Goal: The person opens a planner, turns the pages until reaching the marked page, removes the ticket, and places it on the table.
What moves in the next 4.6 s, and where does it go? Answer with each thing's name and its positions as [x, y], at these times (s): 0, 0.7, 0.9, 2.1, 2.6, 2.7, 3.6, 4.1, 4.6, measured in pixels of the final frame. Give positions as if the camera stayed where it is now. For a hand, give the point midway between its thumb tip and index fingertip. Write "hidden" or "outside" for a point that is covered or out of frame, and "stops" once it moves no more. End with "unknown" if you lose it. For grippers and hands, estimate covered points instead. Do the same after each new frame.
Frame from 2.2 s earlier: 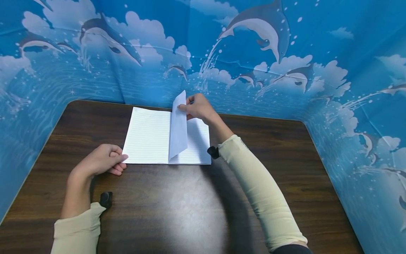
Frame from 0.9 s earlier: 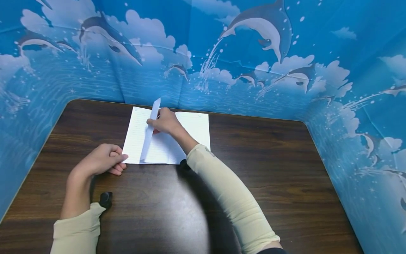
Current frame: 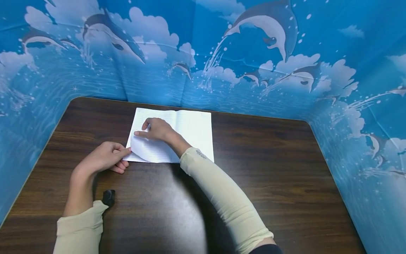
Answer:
right hand: [136, 132] [139, 136] [139, 135] [190, 122] [195, 122] [196, 122] [196, 122] [198, 117] [202, 119]

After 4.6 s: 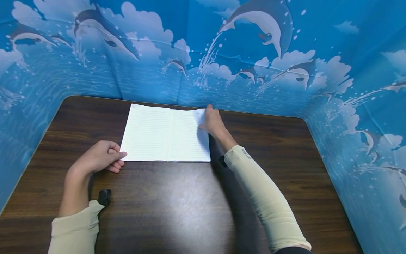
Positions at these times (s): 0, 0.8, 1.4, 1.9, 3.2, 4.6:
right hand: [199, 117] [199, 117] [196, 114] [192, 109] [163, 101] [138, 120]

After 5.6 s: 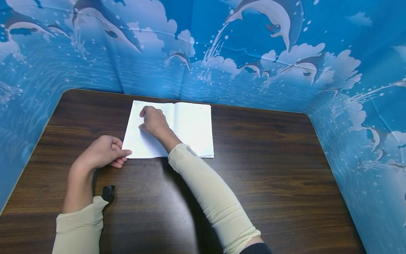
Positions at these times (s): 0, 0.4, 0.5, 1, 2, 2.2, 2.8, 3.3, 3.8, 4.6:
right hand: [136, 121] [139, 123] [141, 122] [166, 111] [197, 110] [199, 112] [197, 113] [197, 113] [201, 115] [203, 111]

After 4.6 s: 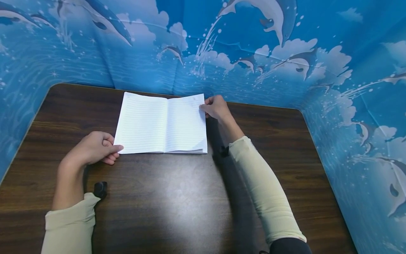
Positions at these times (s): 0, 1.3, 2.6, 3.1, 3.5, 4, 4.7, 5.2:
right hand: [197, 107] [185, 98] [149, 93] [134, 102] [129, 112] [130, 119] [132, 118] [141, 110]

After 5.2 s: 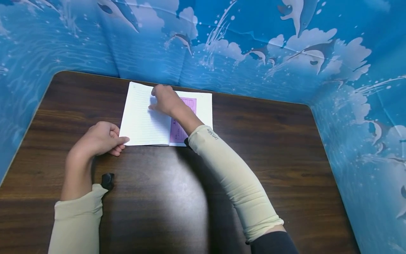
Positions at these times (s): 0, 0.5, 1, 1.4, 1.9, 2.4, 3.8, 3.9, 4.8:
pink paper ticket: [183, 121] [183, 121] [183, 121] [183, 121] [184, 119] [188, 117] [230, 122] [232, 123] [234, 126]
right hand: [146, 101] [160, 98] [183, 102] [188, 105] [189, 102] [195, 99] [235, 106] [237, 108] [239, 109]

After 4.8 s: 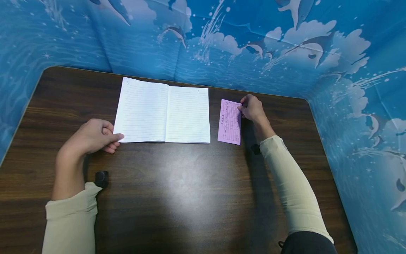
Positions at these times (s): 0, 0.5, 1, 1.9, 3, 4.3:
lined notebook with green cover: [164, 112] [163, 112] [164, 112] [164, 112] [167, 110] [193, 113]
left hand: [113, 139] [113, 139] [113, 138] [114, 139] [120, 125] [195, 129]
right hand: [236, 105] [236, 102] [220, 106] [201, 124] [201, 124] [202, 127]

